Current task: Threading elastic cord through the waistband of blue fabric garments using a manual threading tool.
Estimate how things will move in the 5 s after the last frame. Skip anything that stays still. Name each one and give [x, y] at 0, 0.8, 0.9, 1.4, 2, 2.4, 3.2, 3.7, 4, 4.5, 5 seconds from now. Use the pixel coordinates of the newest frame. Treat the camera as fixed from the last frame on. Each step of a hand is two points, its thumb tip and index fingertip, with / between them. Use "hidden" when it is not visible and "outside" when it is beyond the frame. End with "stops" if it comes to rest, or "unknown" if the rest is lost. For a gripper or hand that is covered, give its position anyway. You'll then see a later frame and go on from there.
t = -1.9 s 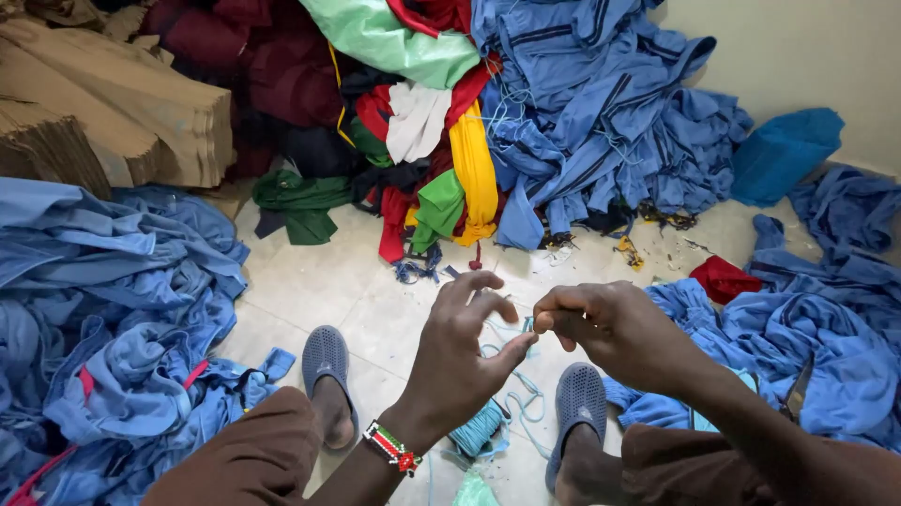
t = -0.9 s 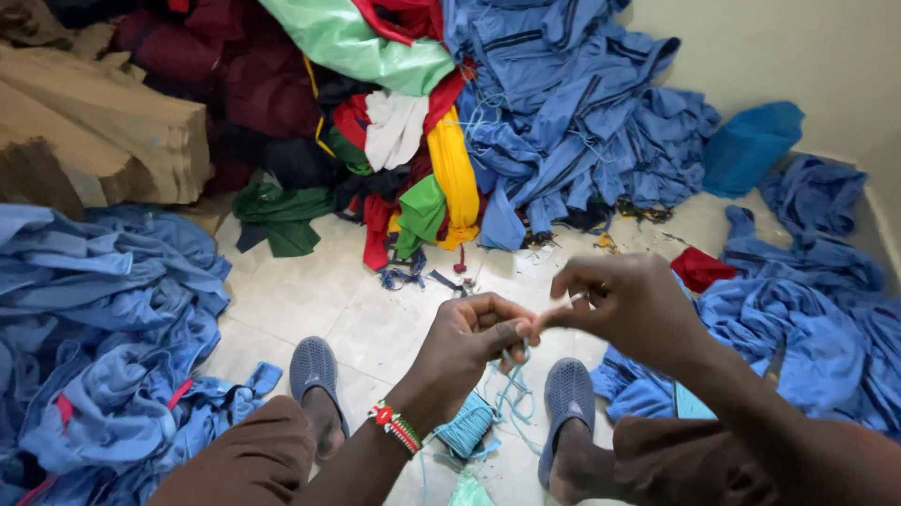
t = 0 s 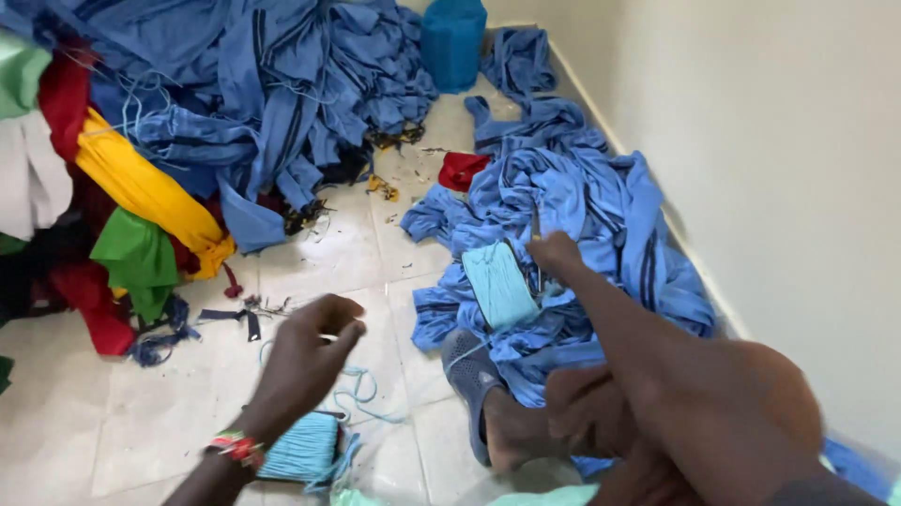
blue garment with dark stripes: hidden hidden hidden hidden hidden hidden [571, 231] [417, 146] [309, 190] [189, 288] [228, 340]
flat spool of turquoise cord: [500, 285] [449, 247] [385, 248] [225, 307] [163, 349] [82, 404] stops
black-handled scissors: [536, 239] [528, 208] [473, 220] [276, 282] [294, 287] [307, 292] stops
thin metal threading tool: hidden hidden hidden hidden hidden hidden hidden hidden hidden [349, 181] [198, 196]
turquoise elastic cord: [363, 391] [363, 391] [363, 391] [363, 391] [363, 391] [363, 391] [408, 405] [359, 334] [384, 274] [360, 321] [269, 468]
left hand: [361, 328]/[362, 318] [450, 257]/[447, 255] [388, 262]/[372, 259] [214, 296]/[186, 303] [24, 163]/outside [91, 152]/outside [207, 487]/[223, 434] [281, 313]/[269, 278] [253, 314]/[203, 257] [89, 244]/[92, 242] [164, 281]/[169, 266]
right hand: [528, 246]/[546, 254] [519, 233]/[541, 248] [469, 237]/[485, 241] [308, 312]/[318, 311] [323, 312]/[332, 298] [370, 285]/[387, 273] [540, 257]/[545, 255] [379, 85]/[375, 72] [372, 57]/outside [348, 188]/[389, 209] [222, 272]/[258, 252]

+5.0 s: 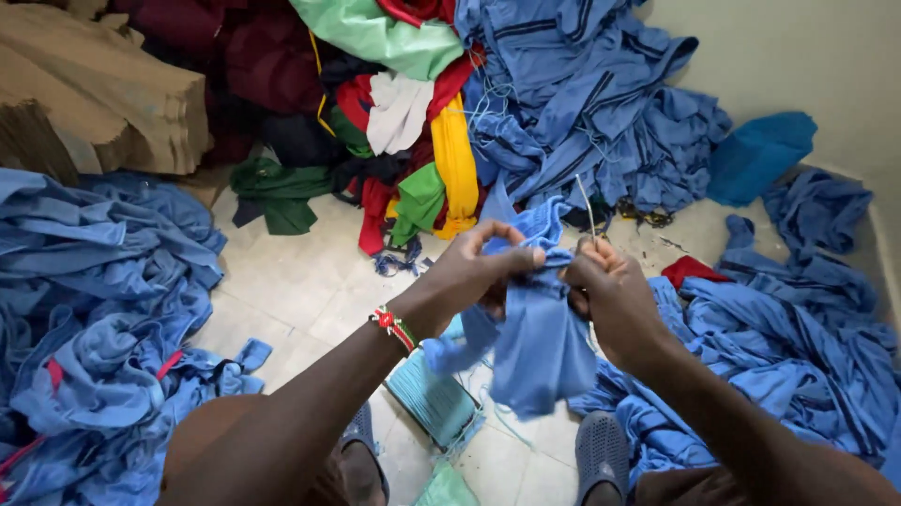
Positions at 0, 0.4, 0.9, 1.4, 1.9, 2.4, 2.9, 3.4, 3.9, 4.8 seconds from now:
blue garment with dark stripes: [535, 316] [520, 323] [508, 363] [565, 373] [534, 377] [494, 385] [505, 395] [479, 372] [483, 382] [513, 384]
thin metal threading tool: [588, 218] [591, 226] [595, 236] [651, 210] [631, 220] [552, 257] [578, 216] [551, 308] [548, 308] [530, 302]
turquoise elastic cord: [507, 419] [591, 346] [573, 394] [551, 454] outside [535, 443] [546, 377] [608, 397] [571, 387] hidden
left hand: [541, 258]/[526, 246] [508, 286]/[511, 278] [504, 476]/[468, 481] [471, 332]/[481, 342] [542, 330]/[543, 257] [494, 316]/[521, 284] [532, 321]/[544, 299] [505, 338]/[521, 308] [505, 341]/[525, 310] [497, 316]/[495, 306]
right hand: [561, 271]/[598, 275] [562, 296]/[585, 304] [571, 300]/[576, 287] [602, 317]/[614, 274] [524, 292]/[603, 289] [524, 337]/[564, 335] [533, 269]/[574, 287] [574, 321]/[560, 369] [557, 318]/[554, 326] [544, 311]/[538, 307]

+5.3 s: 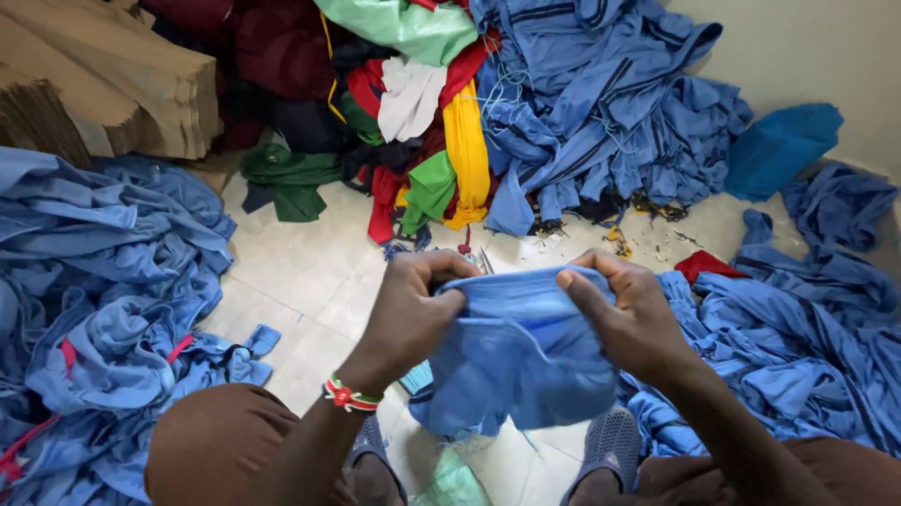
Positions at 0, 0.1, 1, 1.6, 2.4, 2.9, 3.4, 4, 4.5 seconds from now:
blue garment with dark stripes: [518, 351] [530, 350] [542, 382] [506, 361] [522, 343] [529, 364] [537, 351] [548, 361] [555, 334]
turquoise elastic cord: hidden hidden hidden [589, 309] hidden hidden hidden hidden [531, 418]
left hand: [457, 302]/[486, 287] [497, 314]/[510, 291] [537, 303]/[537, 325] [499, 283]/[474, 327] [460, 302]/[494, 278] [521, 310]/[528, 307] [516, 310]/[523, 311] [553, 303]/[525, 354] [567, 324]/[535, 370]
right hand: [563, 287]/[553, 296] [569, 272]/[572, 288] [548, 268]/[537, 308] [597, 294]/[605, 278] [577, 271]/[589, 279] [551, 297]/[553, 295] [559, 281]/[575, 292] [628, 238]/[554, 307] [605, 309]/[621, 292]

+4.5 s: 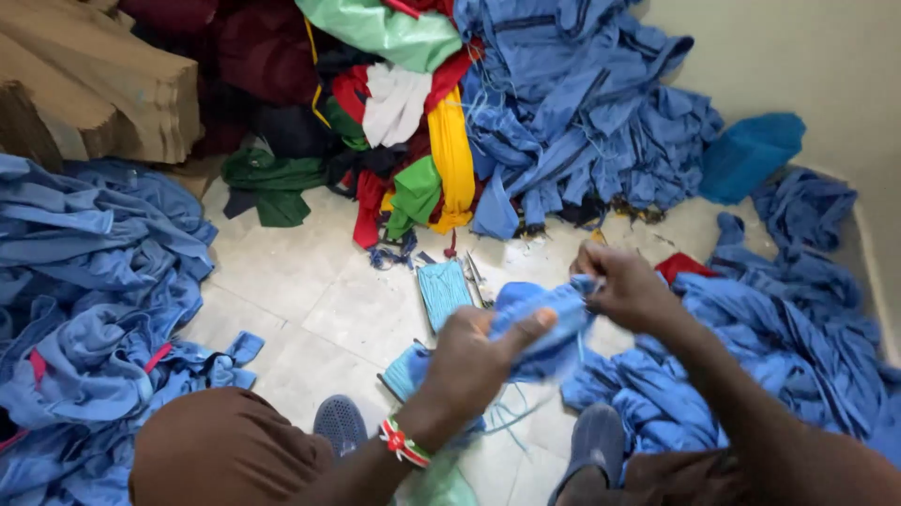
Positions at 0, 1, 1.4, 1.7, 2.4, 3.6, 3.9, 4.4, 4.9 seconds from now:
blue garment with dark stripes: [535, 330] [510, 369] [506, 370] [514, 367] [499, 356] [532, 372] [543, 336] [530, 364] [510, 383]
turquoise elastic cord: [514, 415] hidden hidden hidden [485, 469] [575, 358] [595, 333] hidden hidden
left hand: [547, 320]/[516, 368] [506, 312]/[507, 299] [502, 307]/[493, 291] [502, 309]/[505, 306] [449, 325]/[489, 296] [530, 304]/[512, 355] [511, 292]/[495, 336] [498, 287]/[488, 326] [510, 312]/[523, 308]
right hand: [583, 304]/[599, 287] [523, 307]/[526, 298] [546, 293]/[545, 291] [552, 296]/[558, 302] [544, 280]/[552, 275] [567, 263]/[556, 304] [633, 247]/[641, 262] [588, 383]/[557, 223] [497, 323]/[506, 279]

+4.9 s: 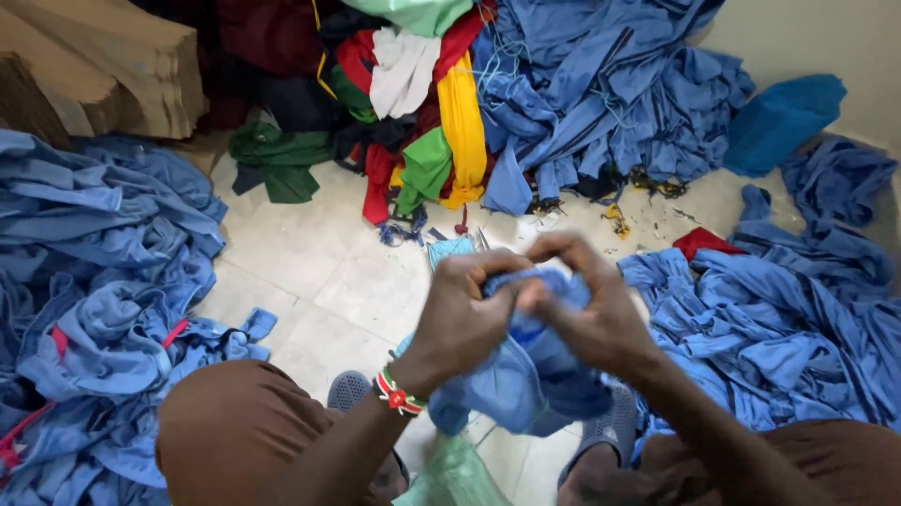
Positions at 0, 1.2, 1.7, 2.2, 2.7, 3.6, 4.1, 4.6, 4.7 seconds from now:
blue garment with dark stripes: [524, 358] [540, 358] [542, 344] [566, 311] [546, 354] [578, 362] [555, 399] [478, 390] [462, 437]
thin metal threading tool: hidden hidden hidden hidden hidden hidden [571, 317] [604, 331] [611, 334]
turquoise elastic cord: hidden [484, 407] [477, 415] hidden hidden hidden hidden [384, 455] [384, 455]
left hand: [525, 287]/[539, 282] [539, 312]/[546, 318] [540, 280]/[527, 317] [563, 307]/[557, 355] [519, 290]/[533, 286] [557, 317]/[567, 287] [514, 341]/[547, 303] [558, 312]/[533, 253] [505, 294]/[522, 277]
right hand: [512, 298]/[522, 255] [551, 281]/[567, 288] [597, 245]/[573, 287] [586, 276]/[594, 279] [566, 296]/[582, 286] [620, 253]/[621, 259] [598, 281]/[598, 287] [594, 295]/[531, 292] [584, 310]/[538, 305]

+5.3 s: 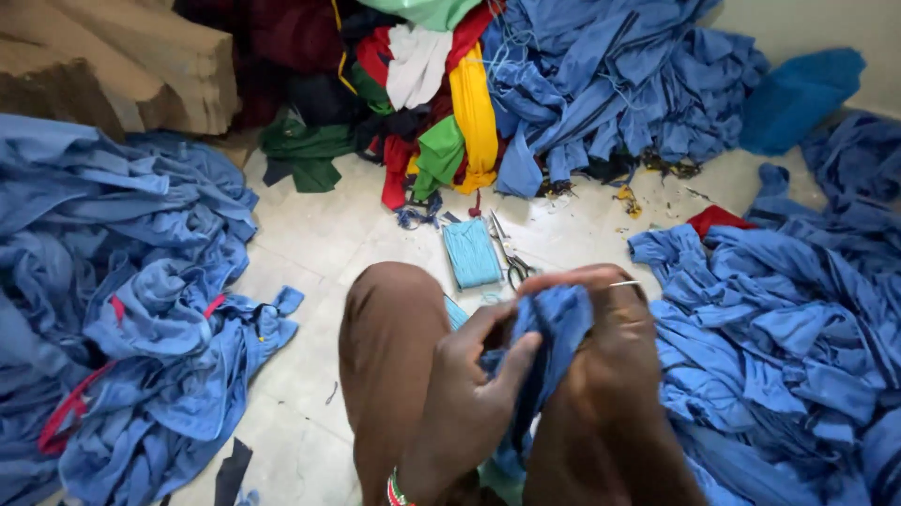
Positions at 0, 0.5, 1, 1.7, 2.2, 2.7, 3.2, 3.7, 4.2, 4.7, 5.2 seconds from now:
blue garment with dark stripes: [546, 344] [545, 419] [545, 456] [514, 484] [514, 484] [470, 423] [475, 475] outside stops
thin metal threading tool: [624, 284] hidden hidden [605, 360] [494, 344] [495, 342] [587, 291] [597, 370] [574, 351] hidden hidden
turquoise elastic cord: hidden hidden [577, 393] [581, 372] [449, 353] [468, 356] [546, 369] [570, 420] [540, 314] [510, 341] [404, 401]
left hand: [531, 341]/[529, 316] [531, 470]/outside outside [568, 357]/[586, 330] [427, 333]/[450, 317] [486, 406]/[440, 337] [493, 500]/[494, 452] [546, 453]/[544, 445] [522, 287]/[526, 293] [544, 358]/[521, 277] [356, 388]/[318, 334]
right hand: [585, 281]/[555, 296] [602, 309]/[613, 300] [631, 283]/[602, 323] [683, 270]/[643, 308] [572, 261]/[529, 294] [552, 262]/[520, 293] [579, 274]/[590, 239] [651, 263]/[619, 308] [632, 262]/[603, 295] [596, 257]/[567, 276] [673, 247]/[686, 258]

